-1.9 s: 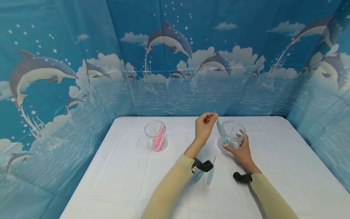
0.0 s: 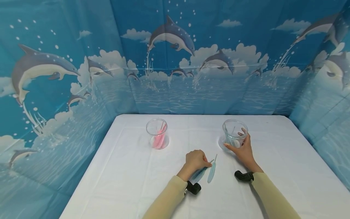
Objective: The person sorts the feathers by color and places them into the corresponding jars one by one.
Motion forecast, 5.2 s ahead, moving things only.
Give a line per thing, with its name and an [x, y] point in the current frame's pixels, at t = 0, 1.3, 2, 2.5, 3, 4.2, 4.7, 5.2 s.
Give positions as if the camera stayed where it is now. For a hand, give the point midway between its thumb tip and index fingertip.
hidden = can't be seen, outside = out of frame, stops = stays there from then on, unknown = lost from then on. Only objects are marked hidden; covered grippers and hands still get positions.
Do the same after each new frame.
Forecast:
light blue feather: [200, 172] [217, 138] [232, 120] [228, 133] [227, 134] hidden hidden hidden
light blue feather: hidden hidden hidden hidden [200, 168] hidden [205, 150] [225, 128]
left hand: [214, 165] [224, 124] [234, 108] [229, 117] [218, 141] [212, 163] [218, 142] [225, 109]

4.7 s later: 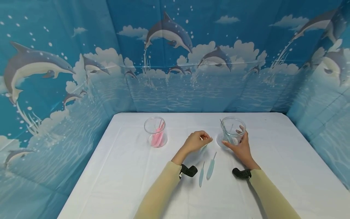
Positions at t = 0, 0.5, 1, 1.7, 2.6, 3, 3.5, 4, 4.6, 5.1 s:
light blue feather: [203, 148] [223, 126] [230, 122] [226, 132] hidden hidden hidden hidden hidden hidden
light blue feather: [201, 176] [201, 176] [201, 176] [201, 176] [200, 174] [199, 171] [198, 167] [227, 125] [227, 133] hidden
left hand: [216, 140] [222, 107] [229, 108] [213, 134] [207, 164] [205, 164] [212, 159] [234, 115] [235, 113] [212, 130]

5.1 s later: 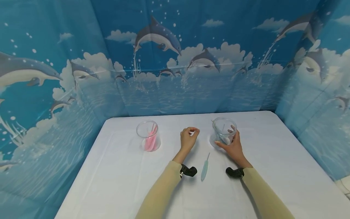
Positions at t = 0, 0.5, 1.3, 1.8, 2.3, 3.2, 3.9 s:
light blue feather: [205, 170] [205, 170] [204, 170] [205, 161] [206, 151] [223, 126] hidden
left hand: [204, 130] [211, 150] [214, 158] [213, 158] [220, 142] [226, 111] [206, 126]

